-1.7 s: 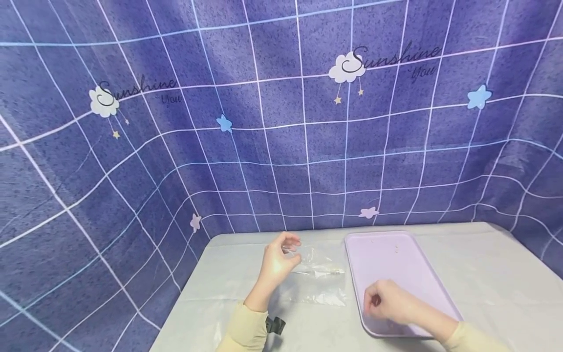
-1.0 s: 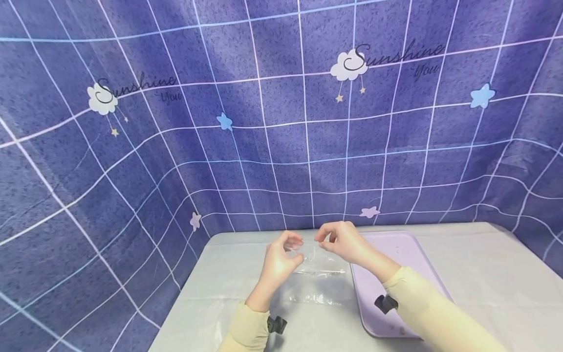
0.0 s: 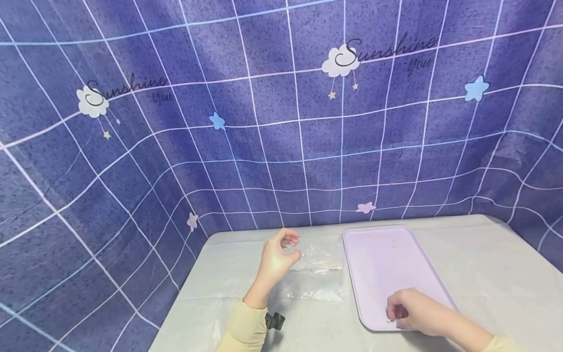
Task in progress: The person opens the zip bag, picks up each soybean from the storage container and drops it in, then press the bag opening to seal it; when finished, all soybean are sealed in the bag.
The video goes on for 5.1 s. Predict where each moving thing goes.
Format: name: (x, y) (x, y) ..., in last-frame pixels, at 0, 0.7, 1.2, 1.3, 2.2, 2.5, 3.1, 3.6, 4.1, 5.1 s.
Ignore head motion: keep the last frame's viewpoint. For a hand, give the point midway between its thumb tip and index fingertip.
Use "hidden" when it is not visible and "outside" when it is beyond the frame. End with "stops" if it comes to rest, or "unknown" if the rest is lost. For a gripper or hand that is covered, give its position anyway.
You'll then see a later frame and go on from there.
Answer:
soybean: (389, 320) (372, 268) (313, 244) hidden hidden hidden hidden hidden hidden hidden
soybean: (393, 241) (393, 241) (393, 241) (393, 241) (391, 244) (371, 242) (320, 238) hidden hidden hidden
right hand: (389, 324) (364, 270) (309, 245) (309, 244) (386, 245) unknown

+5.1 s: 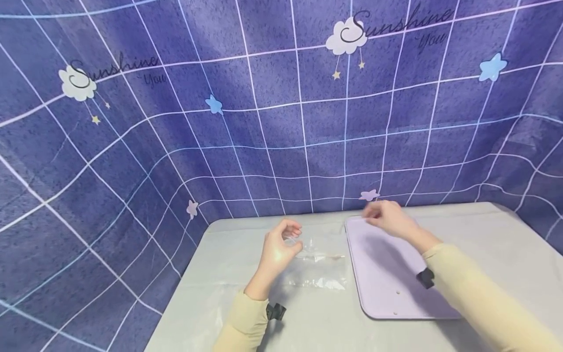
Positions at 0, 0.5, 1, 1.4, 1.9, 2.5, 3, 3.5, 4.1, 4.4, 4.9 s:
soybean: hidden hidden hidden (382, 250) (330, 235) hidden hidden hidden hidden hidden hidden
soybean: (398, 292) (398, 292) (398, 292) (398, 292) (398, 292) (398, 292) (390, 290) (340, 235) hidden hidden hidden
right hand: (357, 220) (391, 229) unknown

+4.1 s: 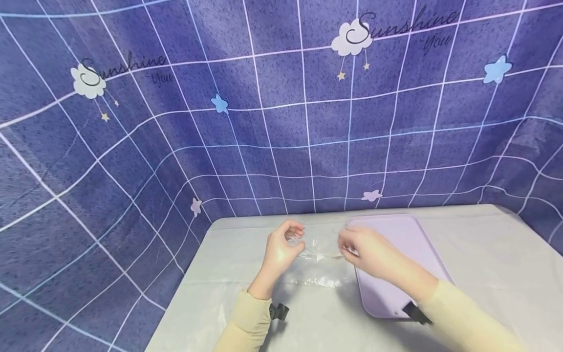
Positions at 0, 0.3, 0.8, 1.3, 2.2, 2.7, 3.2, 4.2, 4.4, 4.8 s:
soybean: (396, 313) (393, 310) (389, 305) (369, 263) hidden hidden hidden hidden hidden hidden
soybean: (425, 300) (425, 300) (425, 300) (425, 300) (420, 298) (418, 297) (402, 284) hidden hidden hidden
left hand: (297, 236) (297, 236) (297, 236) (298, 236) (297, 238) (296, 238) (296, 238) (295, 236) (295, 235) (285, 219)
right hand: (338, 254) (380, 300) (388, 309) (366, 267) (343, 238) (405, 296) (390, 282) (331, 226) (338, 236) (339, 227)

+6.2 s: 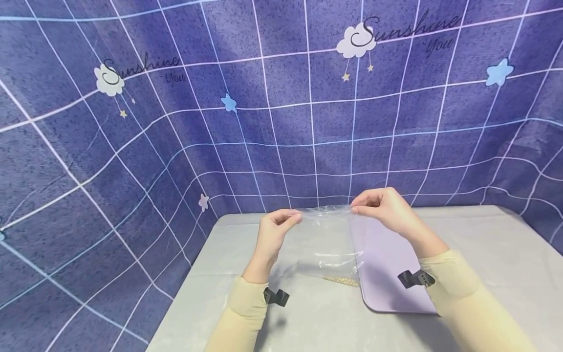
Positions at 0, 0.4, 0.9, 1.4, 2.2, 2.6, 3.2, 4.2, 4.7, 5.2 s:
left hand: (294, 215) (293, 215) (292, 208) (339, 210) (341, 213) (332, 213) (327, 214) (321, 216) (317, 214) (311, 212)

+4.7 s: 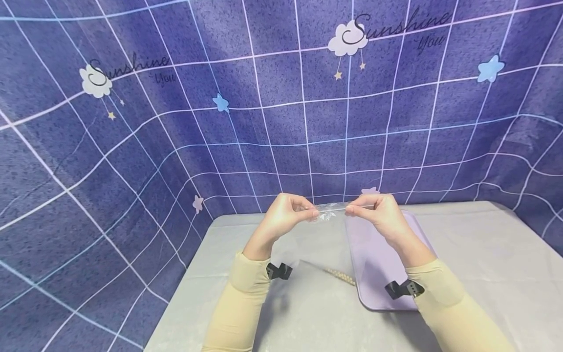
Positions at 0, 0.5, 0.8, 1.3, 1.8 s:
left hand: (311, 215) (305, 212) (303, 210) (292, 207) unknown

